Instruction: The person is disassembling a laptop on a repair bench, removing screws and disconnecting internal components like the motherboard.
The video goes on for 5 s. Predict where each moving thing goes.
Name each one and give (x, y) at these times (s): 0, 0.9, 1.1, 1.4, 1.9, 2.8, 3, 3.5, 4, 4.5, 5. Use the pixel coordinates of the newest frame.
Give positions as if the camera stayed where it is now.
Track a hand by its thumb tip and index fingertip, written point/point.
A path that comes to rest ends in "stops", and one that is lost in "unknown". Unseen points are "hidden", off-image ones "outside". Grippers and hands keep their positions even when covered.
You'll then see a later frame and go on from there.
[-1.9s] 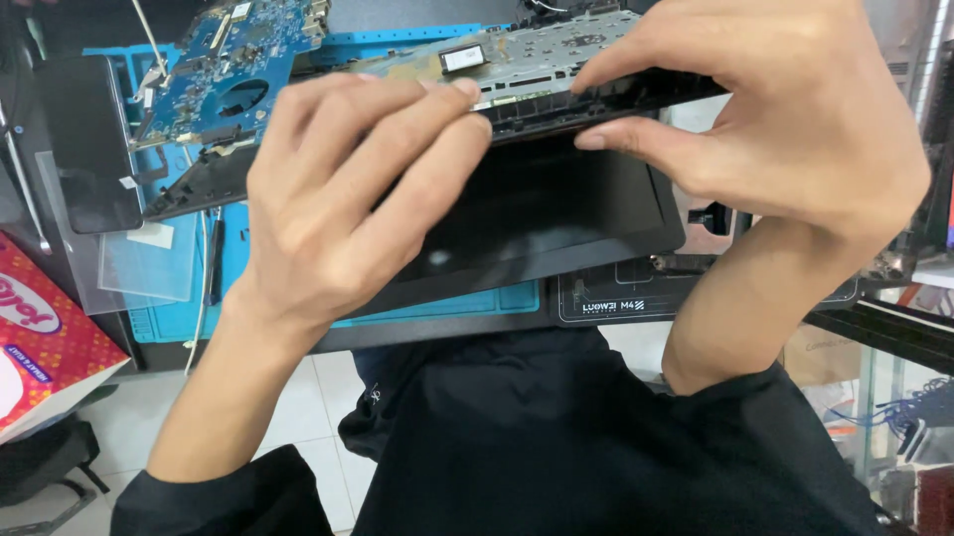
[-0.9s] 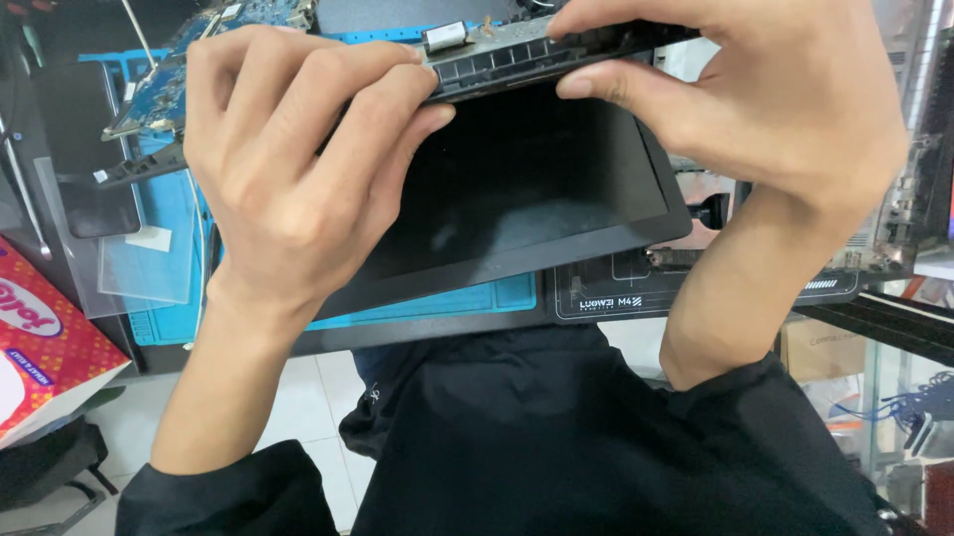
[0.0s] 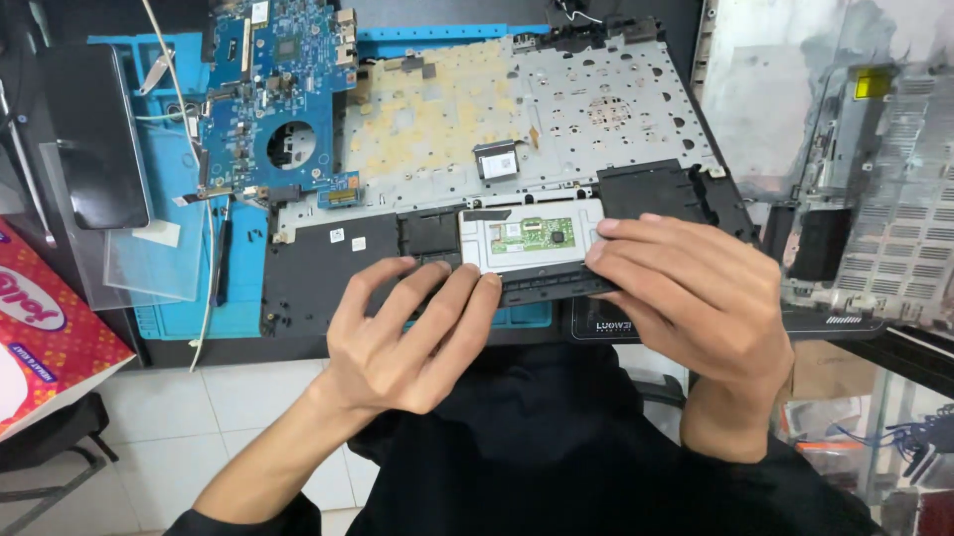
left hand: (478, 290)/(488, 274) (469, 279)/(472, 269) (472, 283)/(475, 275) (474, 285)/(477, 276) (473, 282)/(478, 276) (491, 298)/(494, 297) (483, 280)/(491, 250) (464, 277)/(479, 219) (472, 288)/(476, 281) (475, 292)/(474, 287) (459, 281)/(462, 271)
right hand: (602, 279)/(601, 249) (608, 259)/(598, 253) (607, 256)/(598, 256) (607, 256)/(594, 245) (614, 276)/(598, 245) (608, 274)/(581, 221) (611, 275)/(577, 224) (616, 275)/(587, 226) (614, 279)/(601, 246) (581, 258)/(553, 232) (575, 261)/(555, 240)

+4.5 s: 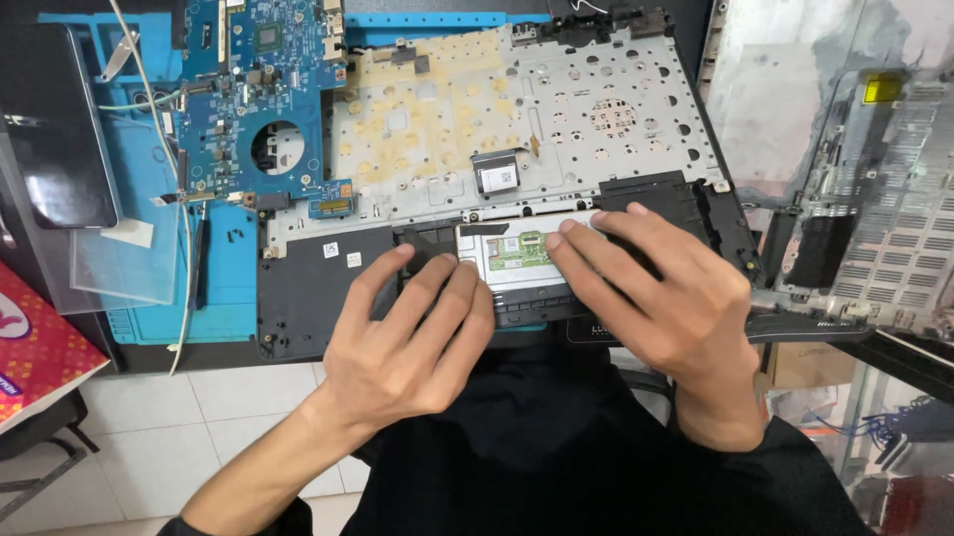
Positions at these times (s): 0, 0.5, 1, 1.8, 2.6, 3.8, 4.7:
left hand: (474, 293)/(473, 288) (457, 281)/(460, 271) (475, 282)/(473, 274) (473, 278)/(488, 238) (477, 293)/(487, 275) (480, 295)/(492, 266) (450, 301)/(473, 272)
right hand: (587, 260)/(559, 232) (580, 262)/(560, 241) (577, 260)/(561, 236) (631, 271)/(601, 220) (627, 262)/(596, 228) (596, 262)/(565, 223) (583, 261)/(567, 233)

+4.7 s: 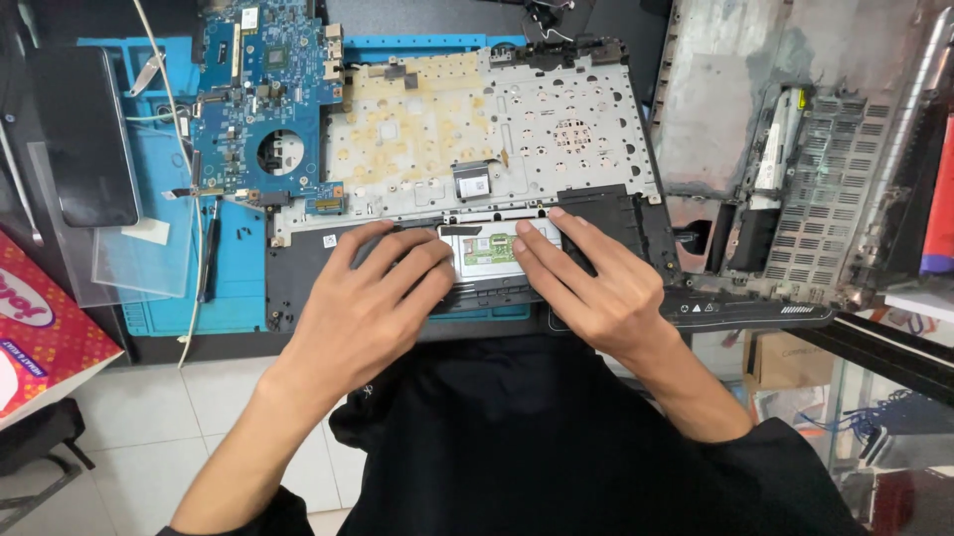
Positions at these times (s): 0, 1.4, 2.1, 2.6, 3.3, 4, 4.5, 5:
left hand: (427, 296)/(445, 270) (447, 291)/(445, 280) (443, 294)/(442, 278) (448, 296)/(452, 270) (446, 281)/(447, 274) (496, 301)/(501, 250) (484, 346)/(471, 328) (156, 218)/(151, 164)
right hand: (538, 259)/(524, 236) (542, 267)/(518, 243) (561, 283)/(542, 239) (562, 277)/(538, 227) (565, 268)/(539, 230) (566, 258)/(538, 218) (570, 254)/(541, 219) (569, 246)/(540, 221)

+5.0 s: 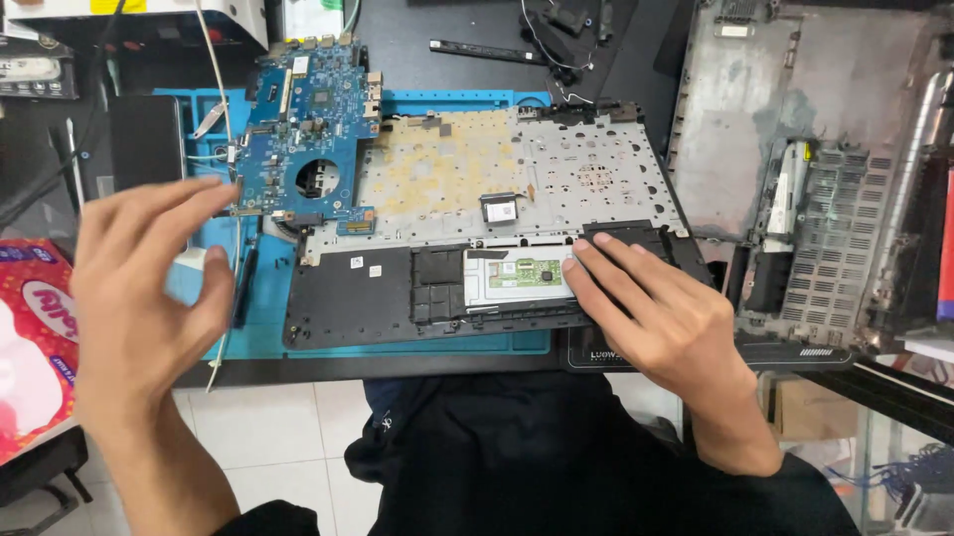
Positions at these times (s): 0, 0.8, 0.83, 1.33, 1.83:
partly disassembled black laptop: (496, 213) (491, 221) (490, 220) (482, 210) (468, 195)
blue motherboard: (306, 134) (223, 181) (221, 181) (226, 183) (211, 215)
left hand: (221, 248)/(224, 200) (149, 244)/(153, 228) (147, 248)/(150, 233) (174, 290)/(177, 264) (457, 350)/(502, 302)
right hand: (602, 282)/(574, 257) (604, 282)/(574, 257) (602, 282)/(573, 257) (621, 265)/(588, 228) (614, 249)/(586, 209)

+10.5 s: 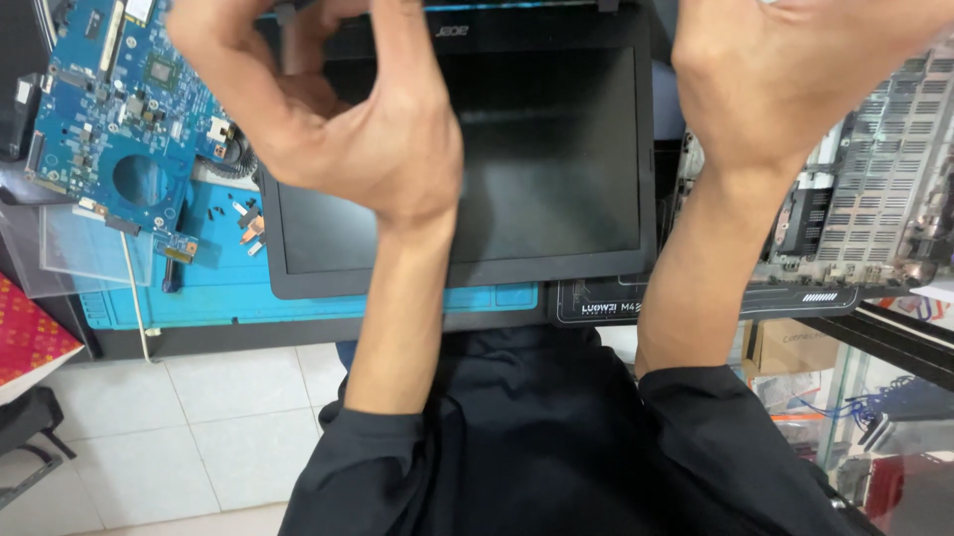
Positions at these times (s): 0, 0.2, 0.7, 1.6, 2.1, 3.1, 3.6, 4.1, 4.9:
left hand: outside outside outside (406, 0)/outside (407, 16)/(403, 6) outside outside outside/(408, 1) outside

